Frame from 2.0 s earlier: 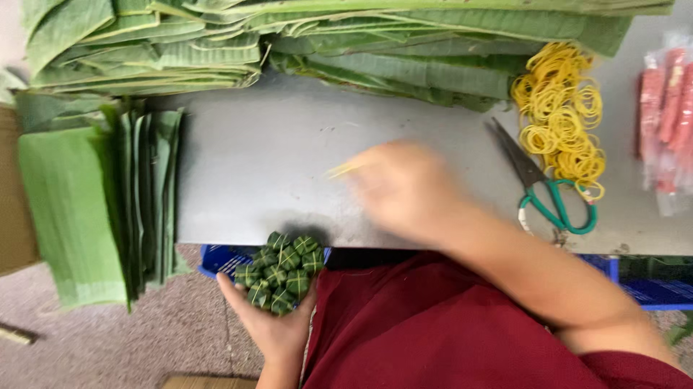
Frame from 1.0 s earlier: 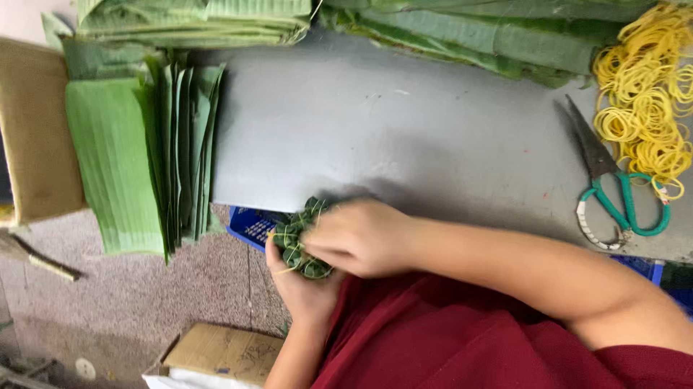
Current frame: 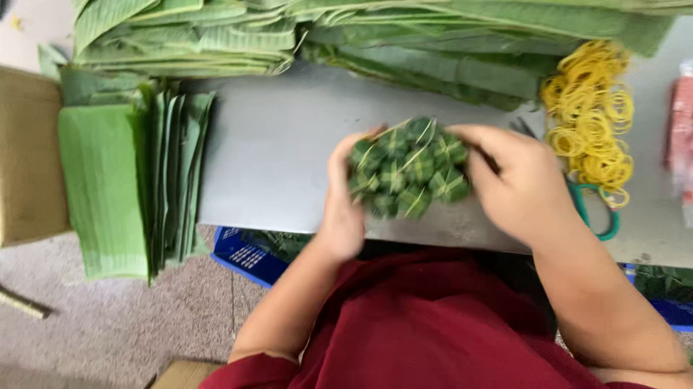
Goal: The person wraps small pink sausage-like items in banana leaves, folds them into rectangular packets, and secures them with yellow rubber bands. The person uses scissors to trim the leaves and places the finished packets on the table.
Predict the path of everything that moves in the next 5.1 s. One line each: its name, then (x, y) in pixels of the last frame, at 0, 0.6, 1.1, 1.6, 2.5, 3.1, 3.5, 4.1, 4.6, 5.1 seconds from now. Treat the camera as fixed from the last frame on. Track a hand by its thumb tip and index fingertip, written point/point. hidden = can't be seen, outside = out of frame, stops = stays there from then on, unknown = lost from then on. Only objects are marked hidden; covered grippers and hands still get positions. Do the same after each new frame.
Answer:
bundle of banana leaf packets: (408, 168) (411, 139) (415, 134) (424, 120) (436, 146) (434, 147) (419, 135) (418, 164) (419, 178) (423, 181)
yellow rubber band: hidden hidden (340, 111) (474, 175) hidden hidden hidden hidden hidden hidden
left hand: (378, 199)/(363, 142) (364, 129)/(375, 117) (306, 100)/(294, 96) (439, 185)/(443, 167) (436, 179)/(436, 92) (450, 182)/(440, 88) (445, 186)/(397, 80) (417, 198)/(391, 128) (423, 204)/(416, 135) (425, 204)/(415, 137)
right hand: (467, 160)/(448, 135) (452, 181)/(441, 142) (453, 173)/(441, 141) (460, 179)/(459, 149) (443, 148)/(485, 162) (471, 156)/(444, 141) (445, 147)/(456, 107) (438, 202)/(427, 123) (411, 217)/(428, 114) (421, 213)/(424, 145)

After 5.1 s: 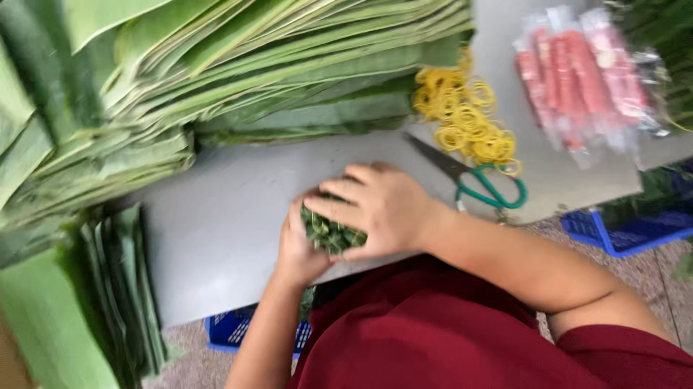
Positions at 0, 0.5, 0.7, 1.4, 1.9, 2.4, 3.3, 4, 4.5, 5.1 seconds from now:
bundle of banana leaf packets: (331, 225) (368, 225) (369, 226) (377, 238) (654, 130) (595, 97) stops
stack of cut banana leaves: (76, 303) (76, 303) (76, 303) (76, 303) (76, 303) (76, 303) (76, 303) (76, 303) (58, 327) (132, 324)
pile of plastic-wrapped pink sausages: (579, 81) (561, 74) (562, 72) (484, 77) (481, 91) stops
left hand: (353, 237)/(316, 186) (375, 259)/(351, 193) (377, 263)/(349, 195) (381, 275)/(363, 199) (499, 227)/(495, 151) (358, 218)/(355, 203) (189, 228)/(182, 213) outside (103, 360)/(118, 341) outside/(103, 388)
right hand: (334, 256)/(307, 201) (528, 112)/(614, 63) (526, 123)/(631, 65) (457, 132)/(535, 43) (596, 163)/outside (597, 130)/(667, 94) (182, 57)/(164, 29) (299, 246)/(289, 227) (287, 270)/(277, 249) (150, 322)/(33, 336)

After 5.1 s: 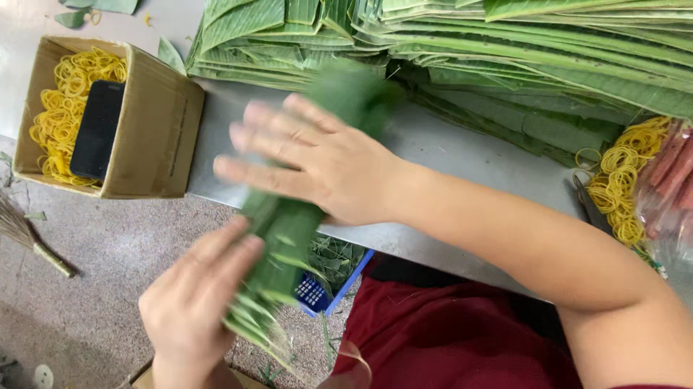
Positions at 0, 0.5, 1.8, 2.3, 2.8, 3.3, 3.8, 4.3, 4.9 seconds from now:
green-handled scissors: (612, 232) hidden (658, 225) (472, 230) (407, 234) (377, 252) (372, 267) (368, 287) (367, 291)
stack of cut banana leaves: (303, 205) (314, 144) (354, 187) (368, 188) (309, 252) (289, 254) (281, 281) (286, 304) (291, 308)
left hand: (245, 272)/(247, 241) (392, 199)/(385, 170) (353, 193)/(352, 166) (335, 232)/(326, 187) (296, 271)/(269, 245) (281, 288)/(273, 259) (282, 287)/(272, 253) (282, 305)/(285, 278) (294, 300)/(298, 267)
right hand: (300, 211)/(241, 168) (408, 197)/(441, 81) (683, 246)/(642, 245) (456, 282)/(492, 213) (395, 277)/(419, 212) (371, 284)/(380, 220) (386, 279)/(391, 271) (365, 286)/(372, 280) (359, 285)/(364, 271)

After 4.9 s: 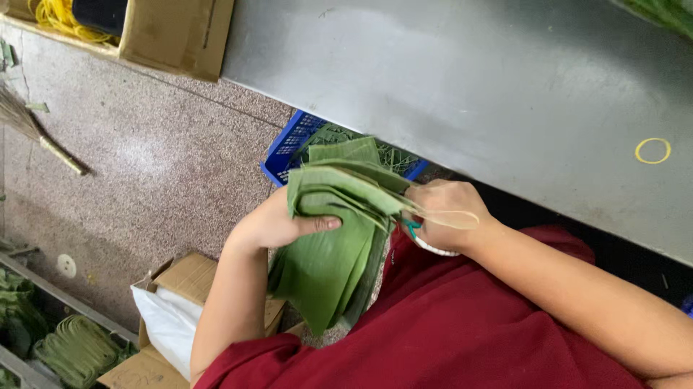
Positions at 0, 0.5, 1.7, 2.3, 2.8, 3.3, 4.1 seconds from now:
green-handled scissors: (413, 226) (407, 245) (372, 208) (676, 200) outside outside outside
stack of cut banana leaves: (334, 232) (336, 251) (290, 252) (466, 70) (587, 78) (592, 71) (606, 90)
left hand: (338, 224)/(344, 190) (345, 239)/(358, 204) (303, 215)/(298, 208) (485, 173)/(512, 154) (585, 207)/(580, 198) (567, 216)/(573, 205) (573, 226)/(577, 219)
right hand: (405, 218)/(411, 204) (394, 225)/(400, 213) (356, 216)/(391, 211) (624, 225)/(659, 225) outside outside outside

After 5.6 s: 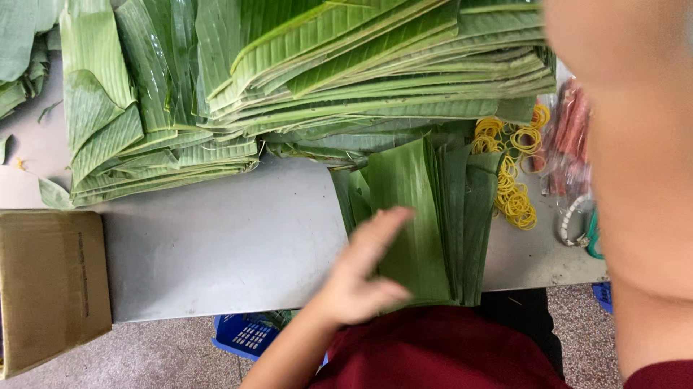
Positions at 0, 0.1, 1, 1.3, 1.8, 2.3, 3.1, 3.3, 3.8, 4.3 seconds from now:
bundle of banana leaf packets: outside outside outside outside outside outside outside outside (692, 179) (545, 248)
large banana leaf: hidden hidden (469, 116) (440, 131) (458, 69) (392, 52) stops
strip of banana leaf: hidden hidden (262, 172) (291, 156) (118, 282) (420, 274) (414, 216) (411, 215) (417, 216) (411, 229)
left hand: (399, 278)/(397, 204) (286, 220)/(338, 179) (239, 176)/(267, 161) (340, 202)/(345, 184) (98, 267)/(86, 247) (395, 214)/(431, 191) (430, 272)/(437, 244) (429, 270)/(435, 244) (439, 257)/(449, 239) (439, 327)/(404, 186)

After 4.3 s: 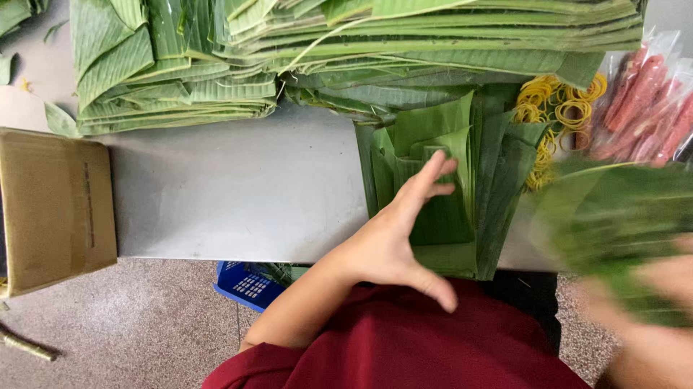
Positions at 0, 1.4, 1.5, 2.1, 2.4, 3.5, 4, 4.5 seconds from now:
bundle of banana leaf packets: (617, 232) (195, 159) (190, 154) stops
strip of banana leaf: (433, 200) (433, 200) (436, 249) (456, 229) (448, 224) (442, 191) stops
single plastic-wrapped pink sausage: (628, 132) (613, 156) (612, 157) (632, 137) (622, 131) (428, 217) (429, 220) (440, 212)
left hand: (452, 307)/(436, 151) (241, 158)/(200, 140) (391, 266)/(383, 244) (439, 289)/(460, 265) (439, 292)/(468, 261) (425, 222)/(430, 215) (423, 225)/(426, 216) (425, 222)/(433, 212)
right hand: (574, 269)/(613, 231) (587, 162)/(597, 156) (630, 149)/(644, 147) (609, 147)/(632, 162) (624, 132)/(647, 135) (451, 239)/(443, 205) (464, 235)/(453, 231) (461, 247)/(455, 217)

